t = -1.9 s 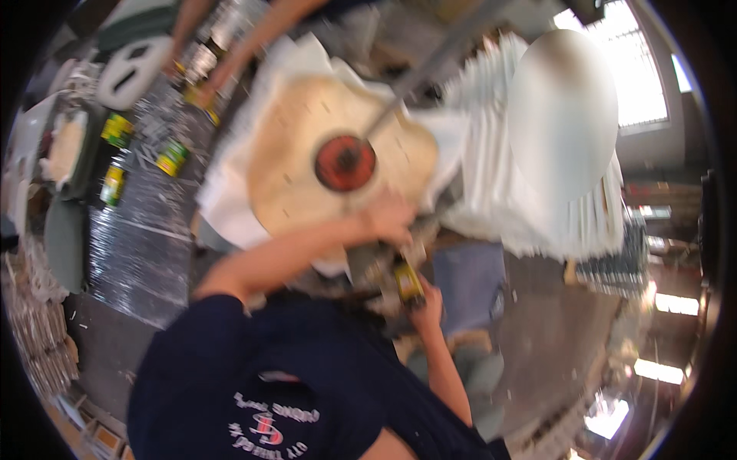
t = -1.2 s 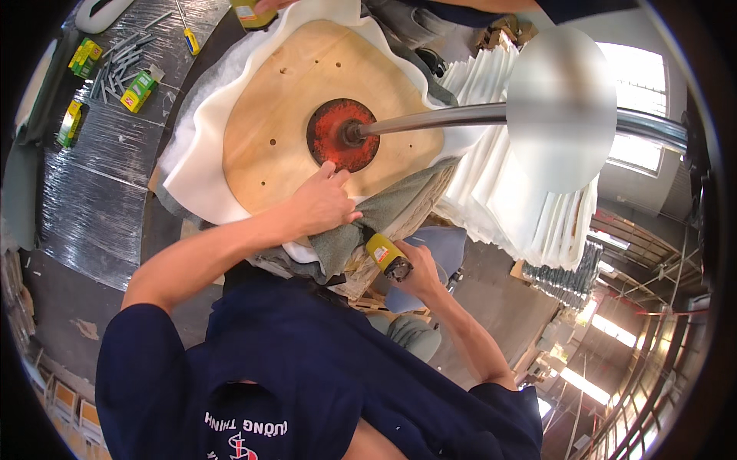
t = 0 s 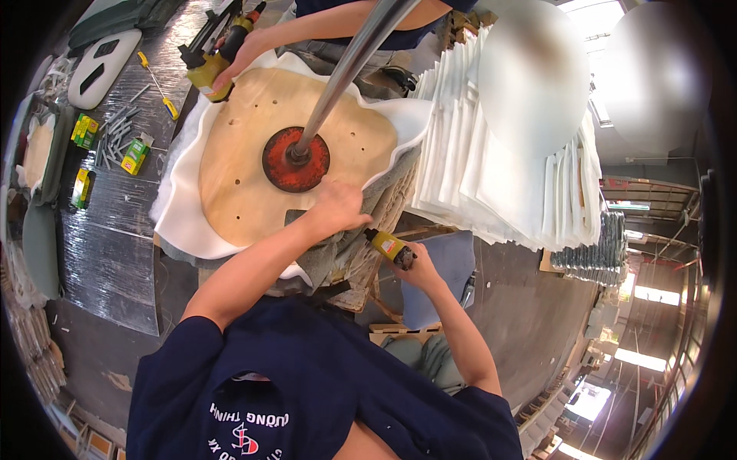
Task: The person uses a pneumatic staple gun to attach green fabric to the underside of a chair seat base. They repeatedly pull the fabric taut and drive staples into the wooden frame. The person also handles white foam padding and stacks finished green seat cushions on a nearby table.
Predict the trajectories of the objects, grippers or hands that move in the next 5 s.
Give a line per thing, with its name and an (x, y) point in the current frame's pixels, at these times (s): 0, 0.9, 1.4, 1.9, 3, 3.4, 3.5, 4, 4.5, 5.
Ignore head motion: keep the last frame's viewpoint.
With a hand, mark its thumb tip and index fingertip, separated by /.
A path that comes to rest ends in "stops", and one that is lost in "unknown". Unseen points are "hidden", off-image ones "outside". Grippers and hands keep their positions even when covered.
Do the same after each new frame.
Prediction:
yellow pneumatic staple gun: (391, 248) (388, 212) (365, 201) (359, 287) (318, 280) (311, 285) (311, 284) (312, 302) (315, 298) (304, 281)
left hand: (368, 215)/(349, 205) (350, 226)/(342, 226) (309, 236)/(291, 235) (313, 260)/(293, 276) (330, 199)/(328, 209) (346, 203)/(343, 212) (347, 202)/(343, 211) (307, 265)/(308, 234) (311, 233)/(322, 229) (319, 236)/(328, 228)
right hand: (390, 266)/(389, 247) (396, 230)/(386, 205) (374, 216)/(372, 201) (346, 299)/(362, 284) (309, 291)/(327, 283) (303, 299)/(318, 289) (301, 298)/(316, 290) (299, 308)/(323, 299) (301, 305)/(318, 294) (294, 290)/(305, 285)

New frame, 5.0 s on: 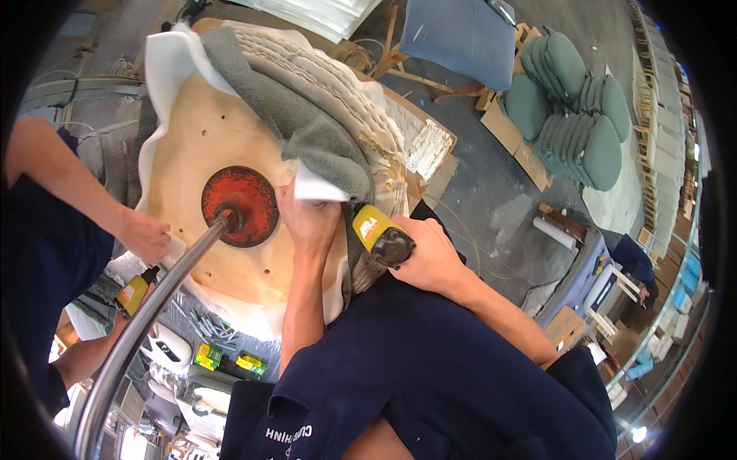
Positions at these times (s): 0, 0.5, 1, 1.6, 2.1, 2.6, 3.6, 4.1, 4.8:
yellow pneumatic staple gun: (381, 235) (409, 222) (387, 193) (399, 191) (420, 162) (419, 177) (415, 171) (448, 219) (432, 255)
wooden chair seat with foam and green fabric: (235, 198) (235, 198) (235, 198) (235, 198) (235, 198) (235, 198) (257, 202) (252, 205) (253, 197)
left hand: (336, 187)/(329, 174) (279, 247)/(267, 233) (278, 321)/(280, 301) (336, 288)/(314, 264) (356, 295)/(331, 296) (343, 292)/(326, 299) (351, 299)/(345, 292) (364, 292)/(357, 284) (362, 217)/(345, 204)
right hand: (385, 254)/(387, 234) (414, 240)/(412, 214) (395, 215)/(385, 192) (409, 206)/(404, 187) (416, 179)/(426, 165) (417, 194)/(419, 178) (416, 189)/(416, 162) (441, 236)/(441, 215) (434, 272)/(427, 237)

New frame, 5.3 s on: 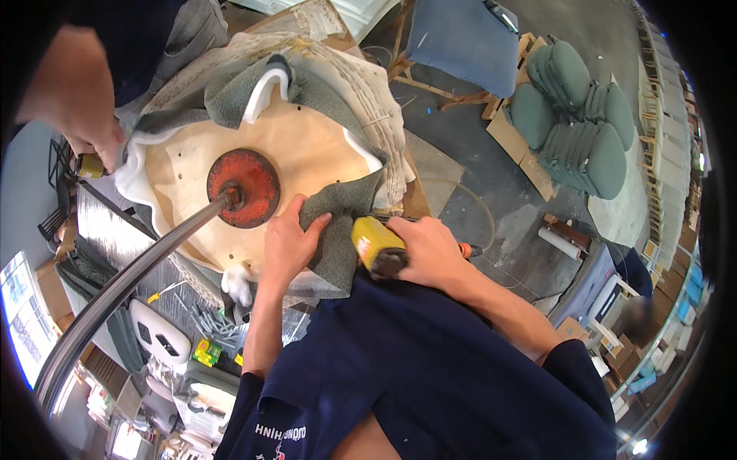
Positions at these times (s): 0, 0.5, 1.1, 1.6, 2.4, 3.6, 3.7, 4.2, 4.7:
yellow pneumatic staple gun: (379, 246) (396, 249) (388, 205) (422, 167) (395, 158) (323, 55) (327, 57) (357, 77) (357, 139)
left hand: (327, 216)/(311, 208) (341, 214)/(321, 212) (350, 219)/(341, 231) (360, 161)/(343, 175) (359, 166)/(355, 172) (378, 134)/(340, 105) (371, 138)/(335, 112) (367, 149)/(336, 120) (344, 260)/(318, 250)
right hand: (391, 268)/(393, 233) (403, 264)/(399, 225) (415, 217)/(403, 192) (431, 187)/(417, 161) (415, 164)/(400, 148) (342, 75)/(329, 61) (350, 78)/(341, 63) (375, 103)/(356, 85) (383, 155)/(380, 136)

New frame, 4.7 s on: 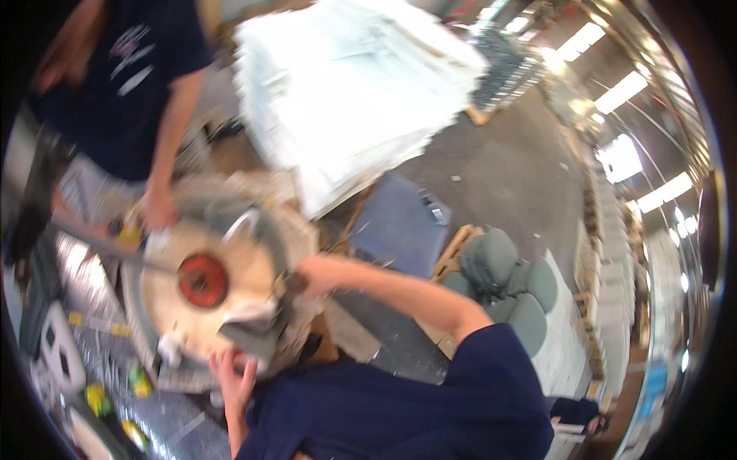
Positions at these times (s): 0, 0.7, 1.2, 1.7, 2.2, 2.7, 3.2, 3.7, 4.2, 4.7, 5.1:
yellow pneumatic staple gun: (290, 283) (299, 368) (276, 376) (273, 374) (281, 367) (298, 366) (308, 359) (294, 358) (296, 357) (299, 362) (289, 348)
left hand: (255, 364)/(238, 350) (263, 342)/(242, 341) (232, 305)/(237, 318) (262, 292)/(250, 310) (274, 304)/(268, 308) (261, 369)/(250, 343) (279, 345)/(266, 327) (266, 328)/(269, 320) (273, 323)/(276, 316) (263, 338)/(260, 325) (271, 322)/(274, 315)
right hand: (304, 299)/(306, 286) (295, 378)/(303, 361) (268, 386)/(281, 370) (265, 383)/(277, 373) (274, 379)/(283, 369) (291, 375)/(297, 366) (298, 367)/(306, 363) (279, 366)/(282, 368) (278, 366)/(284, 368) (282, 369)/(287, 367) (273, 359)/(280, 361)

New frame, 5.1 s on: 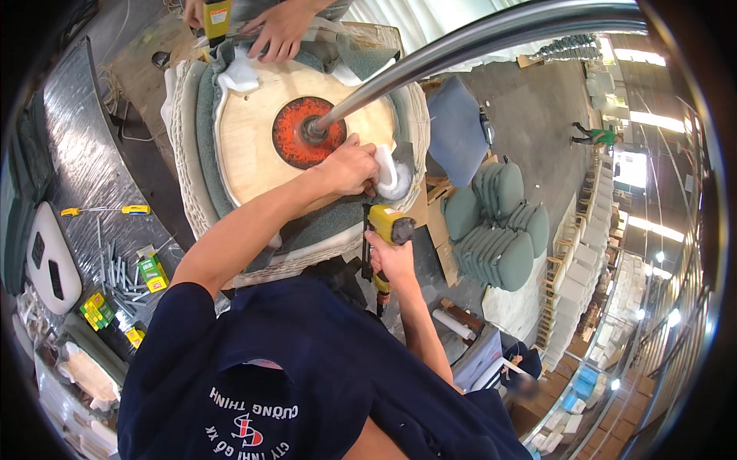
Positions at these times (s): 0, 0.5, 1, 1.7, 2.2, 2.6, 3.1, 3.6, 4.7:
yellow pneumatic staple gun: (389, 225) (382, 208) (390, 240) (382, 201) (388, 197) (388, 204) (371, 221) (359, 235) (334, 300)
left hand: (366, 196)/(370, 188) (368, 182)/(374, 181) (307, 243)/(315, 206) (323, 237)/(323, 201) (347, 249)/(359, 219) (335, 250)/(351, 216) (319, 251)/(333, 214) (289, 272)/(312, 238) (296, 294)/(292, 244)
right hand: (367, 237)/(374, 239) (360, 219)/(366, 221) (377, 250)/(383, 242) (370, 218)/(381, 215) (375, 211)/(383, 204) (373, 220)/(379, 208) (353, 236)/(360, 223) (341, 249)/(350, 236) (289, 306)/(291, 277)

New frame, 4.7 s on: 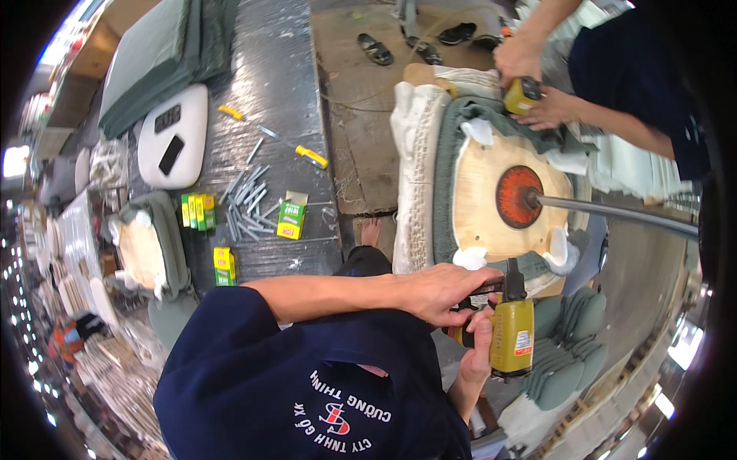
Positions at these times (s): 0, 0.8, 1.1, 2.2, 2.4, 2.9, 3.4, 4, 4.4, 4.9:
yellow pneumatic staple gun: (509, 331) (533, 353) (531, 375) (562, 383) (545, 356) (501, 299) (495, 299) (480, 302) (477, 320) (531, 327)
left hand: (471, 314)/(496, 276) (263, 229)/(267, 221) (246, 209)/(243, 201) (524, 324)/(558, 273) (513, 301)/(521, 283) (438, 286)/(472, 273) (445, 277)/(462, 268) (458, 263)/(464, 253) (455, 259)/(462, 246) (477, 280)/(490, 245)
right hand: (482, 320)/(488, 299) (512, 338)/(518, 318) (509, 354)/(517, 332) (527, 374)/(524, 336) (514, 343)/(524, 326) (485, 302)/(490, 304) (478, 304)/(482, 306) (458, 308)/(468, 304) (455, 322)/(468, 314) (521, 330)/(523, 327)

